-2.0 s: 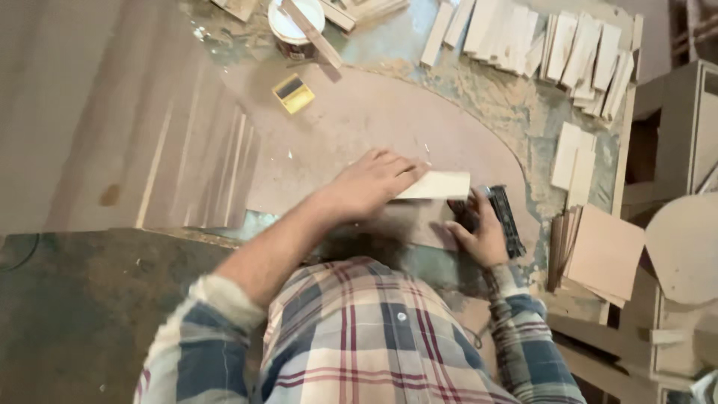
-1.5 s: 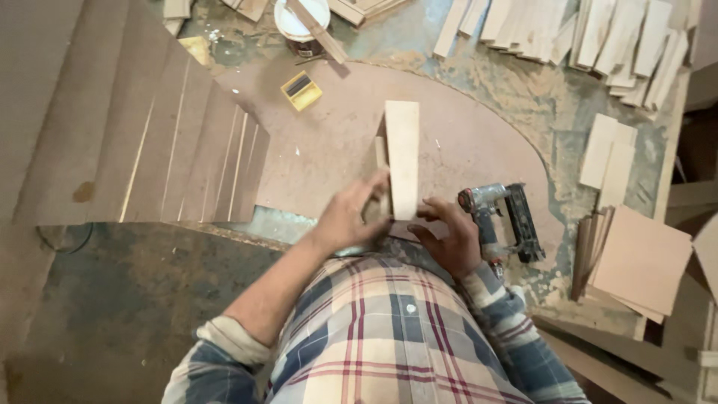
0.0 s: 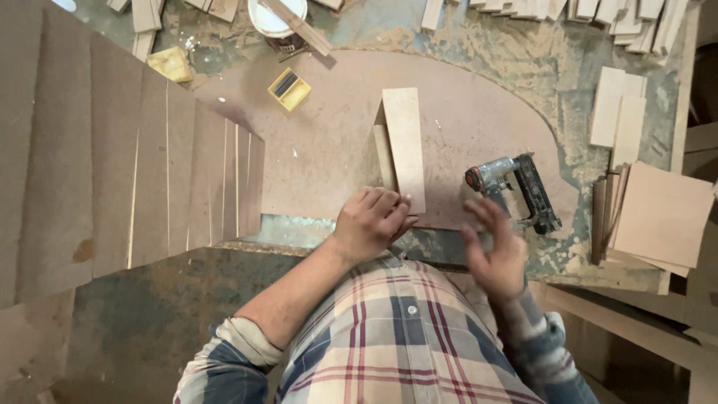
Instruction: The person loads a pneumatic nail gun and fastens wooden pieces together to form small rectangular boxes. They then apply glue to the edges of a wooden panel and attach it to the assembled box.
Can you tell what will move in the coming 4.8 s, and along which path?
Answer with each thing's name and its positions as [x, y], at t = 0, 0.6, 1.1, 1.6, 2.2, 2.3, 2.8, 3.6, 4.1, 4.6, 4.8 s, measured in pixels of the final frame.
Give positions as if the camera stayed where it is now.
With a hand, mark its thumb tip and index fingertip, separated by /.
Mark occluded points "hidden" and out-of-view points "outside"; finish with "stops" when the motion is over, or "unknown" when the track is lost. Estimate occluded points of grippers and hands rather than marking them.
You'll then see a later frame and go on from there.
pneumatic nail gun: [513, 193] [497, 218] [505, 255] [497, 252] [494, 252] [494, 252] [484, 250] [483, 248] [507, 239] [501, 202] [487, 203]
left hand: [412, 217]/[408, 202] [410, 216]/[408, 204] [413, 219]/[409, 214] [411, 219]/[414, 209] [412, 219]/[415, 209] [413, 219]/[416, 210] [411, 225]/[417, 209] [410, 235]/[420, 192] [405, 232]/[413, 191] [362, 193]/[338, 163] [366, 201]/[360, 174]
right hand: [465, 226]/[481, 194] [489, 226]/[505, 224] [535, 252]/[522, 288] [521, 245]/[514, 288] [514, 251]/[512, 288] [517, 251]/[515, 288] [508, 249]/[506, 284] [506, 246]/[507, 281] [531, 237]/[525, 263] [469, 210]/[474, 185] [437, 206]/[438, 178]

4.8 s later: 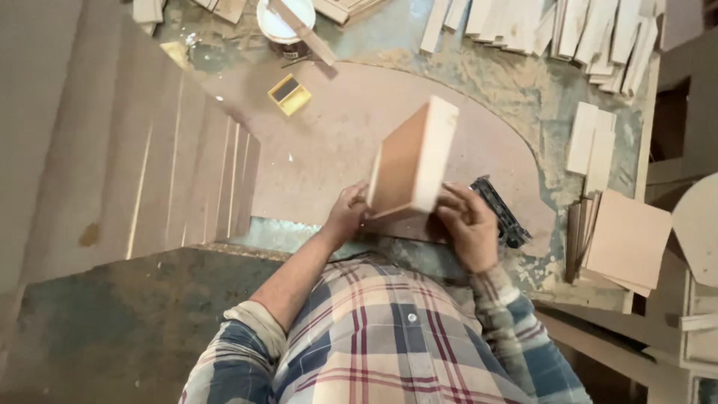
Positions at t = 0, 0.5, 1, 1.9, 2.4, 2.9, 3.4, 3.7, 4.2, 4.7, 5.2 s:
shallow wooden box: [412, 160] [422, 166] [428, 165] [429, 160] [427, 161] [432, 161] [428, 161] stops
pneumatic nail gun: [497, 212] [497, 212] [497, 212] [497, 212] [497, 212] [479, 234] [494, 253] [483, 252] [484, 255] [480, 256] [472, 256]
left hand: [373, 204]/[369, 177] [405, 229]/[412, 200] [401, 227]/[411, 215] [406, 221]/[412, 216] [406, 222]/[411, 217] [417, 219]/[418, 215] [419, 217]/[418, 217] [420, 220]/[427, 206] [419, 226]/[430, 199] [417, 217]/[432, 196] [416, 224]/[432, 194]
right hand: [446, 212]/[448, 186] [423, 234]/[430, 205] [426, 224]/[428, 214] [431, 221]/[430, 207] [448, 224]/[462, 210] [471, 233]/[487, 238] [515, 256]/[504, 296] [500, 256]/[497, 300] [502, 261]/[496, 299] [502, 261]/[496, 295] [495, 259]/[492, 295]

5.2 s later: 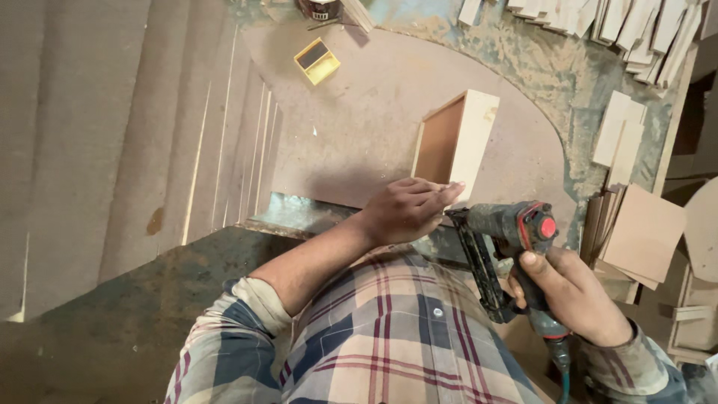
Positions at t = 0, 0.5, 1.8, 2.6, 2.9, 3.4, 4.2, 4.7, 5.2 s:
shallow wooden box: [455, 148] [459, 147] [488, 144] hidden hidden hidden hidden hidden hidden
left hand: [439, 213]/[462, 183] [442, 216]/[465, 184] [360, 253]/[349, 184] unknown
right hand: [524, 252]/[516, 287] [528, 252]/[519, 283] [489, 50]/[502, 47] unknown

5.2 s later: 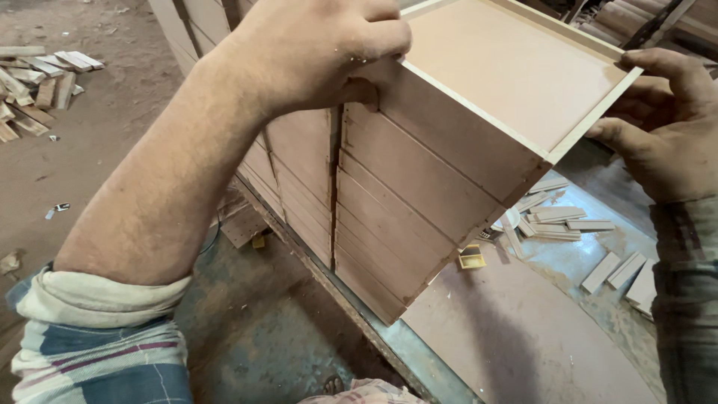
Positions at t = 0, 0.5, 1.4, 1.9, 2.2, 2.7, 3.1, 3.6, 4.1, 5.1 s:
shallow wooden box: [505, 88] [515, 79] [515, 86] [505, 96] [402, 147] stops
bunch of wooden slats: hidden hidden hidden hidden hidden outside outside outside outside [587, 388]
left hand: [373, 105]/[383, 53] [374, 98]/[383, 43] [397, 100]/[423, 55] [390, 111]/[423, 66] [354, 168]/[358, 118] [424, 391]/[440, 382] outside outside [541, 338]/[535, 322] outside/[527, 387]
right hand: [589, 125]/[631, 63] [579, 138]/[649, 49] [604, 121]/[606, 105] [571, 148]/[601, 91] [553, 228]/[578, 210] outside outside outside outside outside/[521, 389]

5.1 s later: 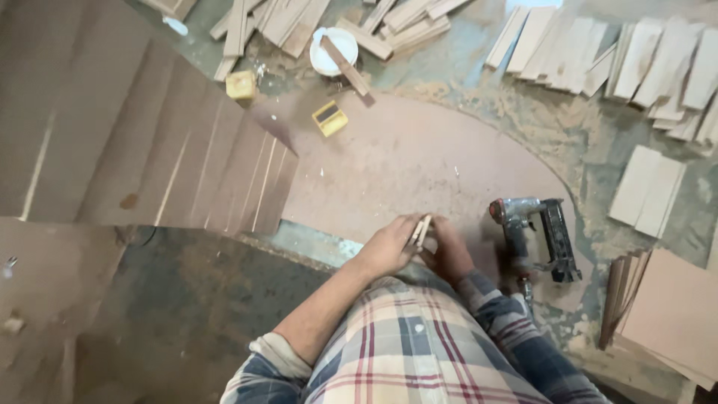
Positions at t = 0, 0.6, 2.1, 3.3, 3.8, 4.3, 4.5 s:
bunch of wooden slats: [421, 233] [417, 244] [419, 242] [407, 228] [338, 240] [327, 214] [336, 207]
wooden glue stick: [343, 64] [343, 64] [343, 64] [343, 64] [343, 64] [370, 71] [391, 124]
left hand: [418, 251]/[422, 218] [410, 247]/[419, 224] [420, 237]/[408, 239] [401, 218]/[398, 228] [368, 252]/[361, 255] [365, 243]/[357, 242] [368, 229]/[357, 227]
right hand: [416, 250]/[424, 217] [411, 245]/[422, 219] [413, 245]/[426, 211] [447, 243]/[453, 220] [409, 145]/[418, 135] [395, 94]/[398, 91] [425, 152]/[423, 140]

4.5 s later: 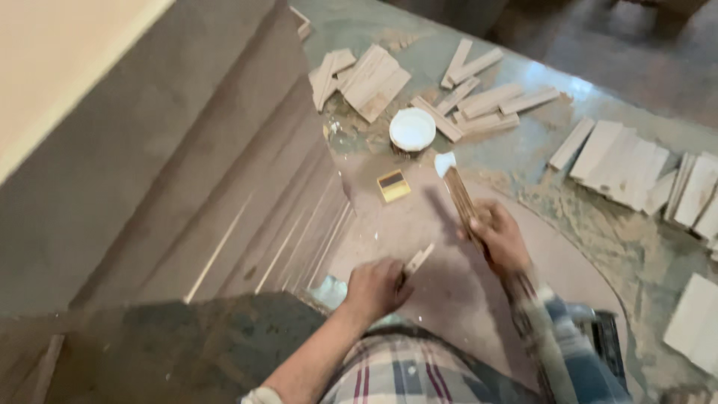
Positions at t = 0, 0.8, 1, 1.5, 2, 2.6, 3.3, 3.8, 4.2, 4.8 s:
bunch of wooden slats: [414, 265] [444, 278] [443, 281] [440, 286] [443, 283] [434, 269] [446, 262] [444, 263] [449, 271] [448, 271]
wooden glue stick: [461, 199] [510, 403] outside [531, 400] [514, 400] [556, 399] outside outside outside outside
left hand: [409, 286]/[397, 282] [424, 292]/[414, 286] [426, 297]/[413, 289] [427, 301]/[412, 293] [426, 300]/[412, 291] [418, 268]/[421, 279] [420, 260]/[430, 273] [418, 262]/[427, 276] [424, 265]/[430, 280] [423, 266]/[430, 280]
right hand: [473, 226]/[473, 214] [509, 356]/[498, 331] [517, 354]/[505, 332] [519, 350]/[509, 325] [511, 354]/[500, 334] [540, 361]/[524, 338] [528, 361]/[522, 345] [529, 362]/[530, 348] [537, 354]/[539, 339] [544, 365]/[545, 352]

